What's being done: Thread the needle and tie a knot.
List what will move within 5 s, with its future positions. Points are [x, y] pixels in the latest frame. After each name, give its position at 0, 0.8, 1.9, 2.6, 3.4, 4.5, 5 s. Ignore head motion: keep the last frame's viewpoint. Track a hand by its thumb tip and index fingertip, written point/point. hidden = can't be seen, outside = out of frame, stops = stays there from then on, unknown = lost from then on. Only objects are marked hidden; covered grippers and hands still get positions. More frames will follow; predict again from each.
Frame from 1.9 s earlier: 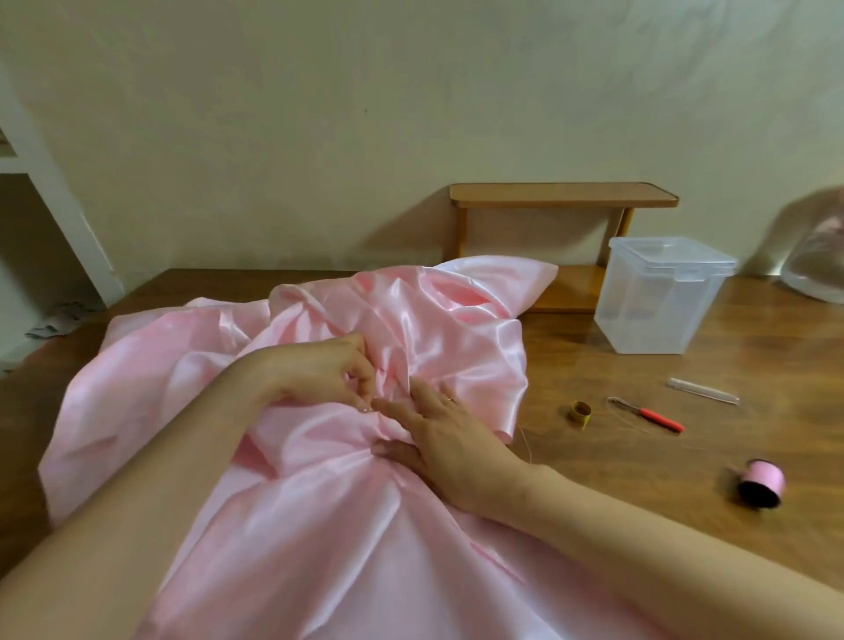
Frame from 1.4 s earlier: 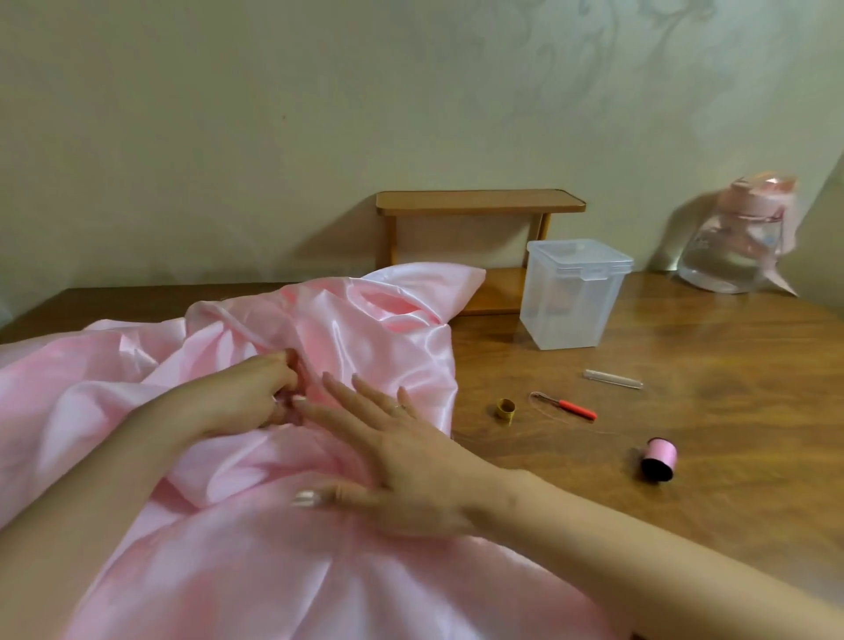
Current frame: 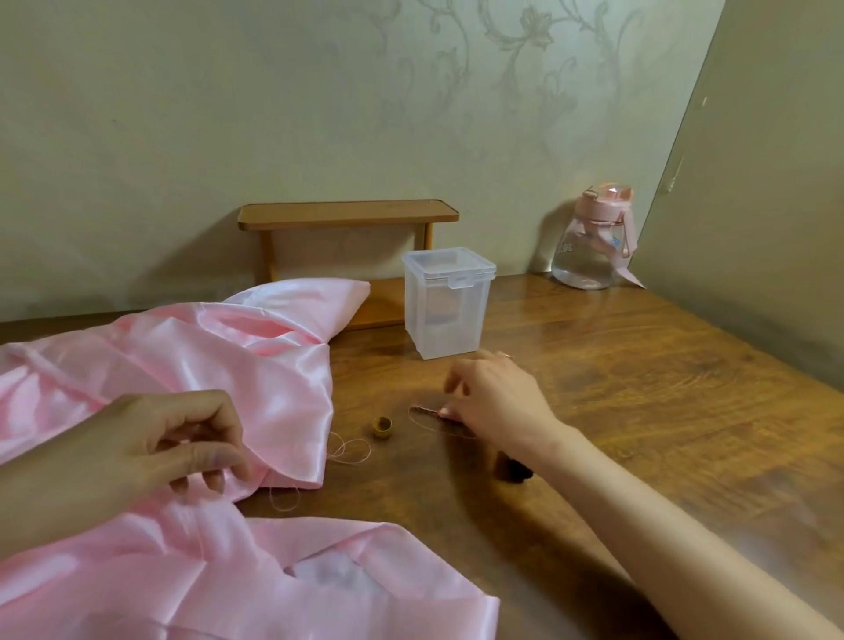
length of pink thread: [280, 495] [277, 498] [279, 500] [271, 503] [353, 452] [368, 454] [367, 454]
red seam ripper: [438, 413] [477, 373] [492, 371] hidden hidden hidden hidden
sewing needle: hidden hidden [461, 406] hidden hidden [417, 411] [409, 409]
left hand: [220, 485]/[230, 474] [256, 471]/[236, 476] [271, 472]/[260, 488] [250, 491]/[265, 476] [388, 417]/[382, 425] [378, 413]/[378, 415] [390, 414]/[379, 416]
right hand: [437, 401]/[442, 384] [480, 378]/[475, 375] [497, 363]/[500, 365] [464, 388]/[461, 393] [451, 398]/[436, 401] [452, 400]/[421, 398] [413, 401]/[422, 403]

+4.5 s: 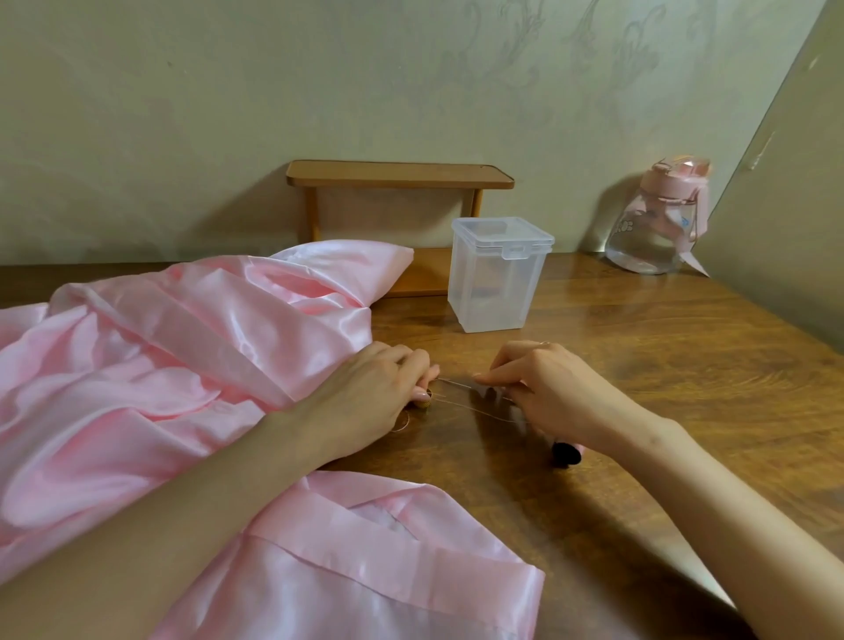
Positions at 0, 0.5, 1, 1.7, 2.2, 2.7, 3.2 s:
length of pink thread: [406, 422] [405, 422] [383, 413] [383, 418] [387, 412] [392, 405] [397, 397]
sewing needle: [459, 384] [450, 381] [454, 340] [499, 308] [473, 329] [444, 353] [500, 327]
left hand: [419, 383]/[419, 384] [431, 385]/[420, 385] [447, 325]/[458, 337] [416, 351]/[425, 369] [447, 389]/[455, 403] [452, 398]/[457, 411] [442, 356]/[435, 352]
right hand: [496, 376]/[463, 371] [454, 374]/[463, 376] [446, 359]/[449, 369] [499, 356]/[489, 335] [451, 388]/[436, 392] [466, 372]/[456, 386] [504, 386]/[495, 370]

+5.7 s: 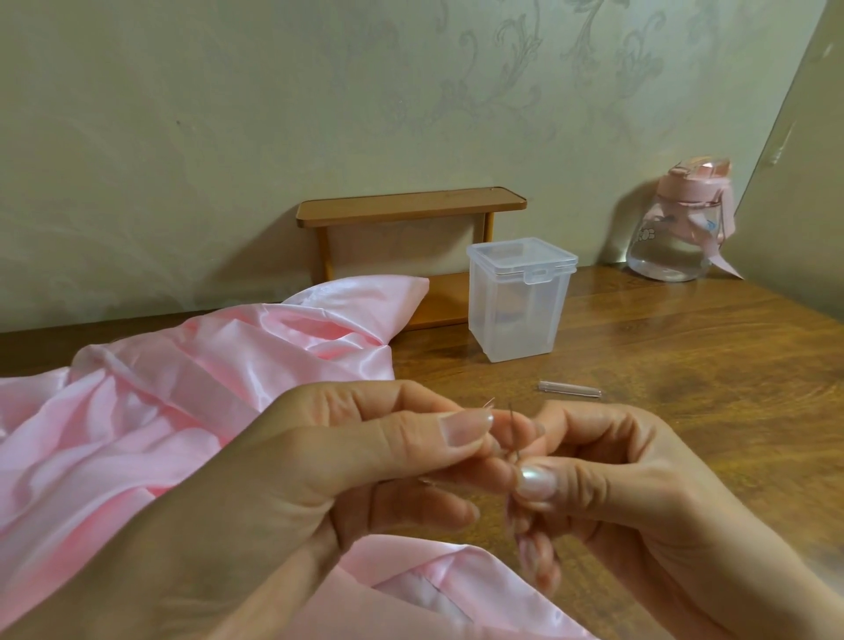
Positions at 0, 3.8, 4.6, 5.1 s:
sewing needle: [513, 433] hidden hidden [512, 472]

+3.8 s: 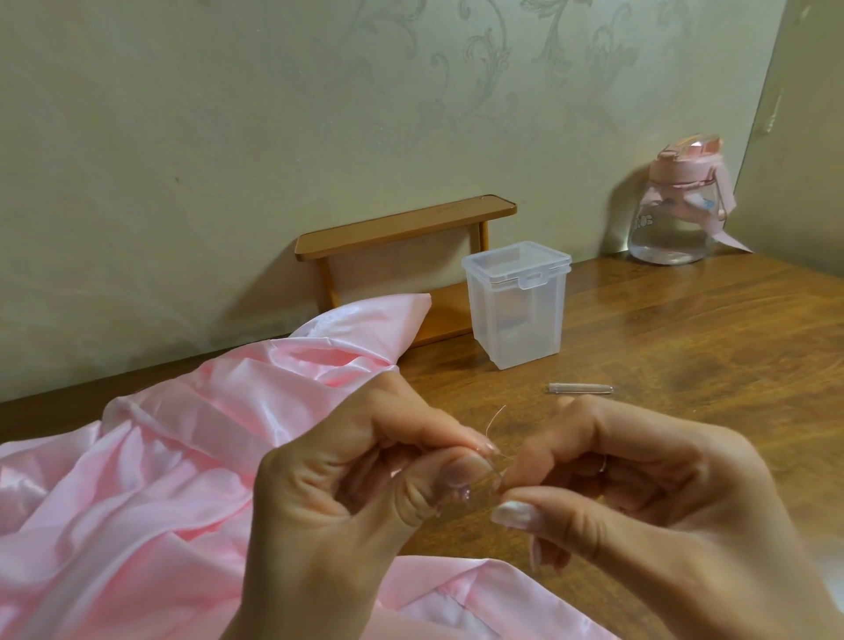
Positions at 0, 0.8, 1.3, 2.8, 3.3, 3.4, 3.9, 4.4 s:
sewing needle: hidden hidden [493, 493] [494, 488] [494, 486] [496, 484] [502, 478] [499, 476]

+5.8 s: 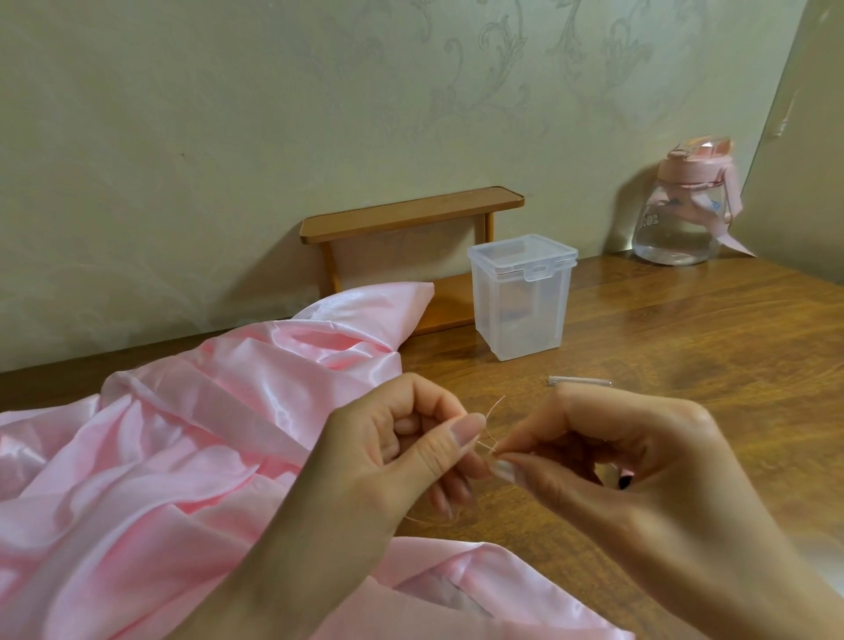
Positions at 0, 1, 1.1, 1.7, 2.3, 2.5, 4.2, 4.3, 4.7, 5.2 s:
length of pink thread: [475, 449] [457, 458] [475, 453] [497, 440] [499, 444] [490, 441] [508, 456] hidden hidden hidden
sewing needle: [485, 447] [507, 406] [524, 408] [522, 435] [502, 448] [502, 447] [512, 455] hidden hidden hidden
left hand: [486, 434]/[482, 450] [443, 460]/[488, 403] [473, 467]/[481, 396] [492, 438]/[487, 429] [510, 448]/[502, 441] [504, 434]/[482, 445] [515, 466]/[512, 454] unknown
right hand: [490, 489]/[504, 498] [520, 459]/[531, 456] [529, 441]/[538, 442] [542, 459]/[540, 467] [505, 498]/[510, 470] [509, 492]/[508, 473] [514, 485]/[517, 486] unknown

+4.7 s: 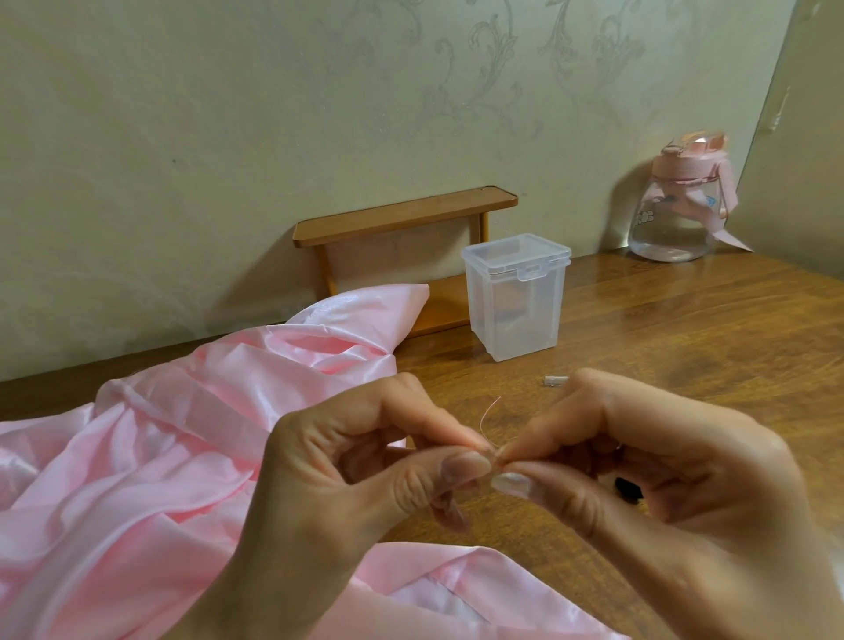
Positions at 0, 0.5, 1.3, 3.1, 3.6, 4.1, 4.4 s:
length of pink thread: hidden hidden [485, 440] [489, 453] [490, 456] stops
sewing needle: hidden hidden [508, 450] [501, 462] [499, 464] stops

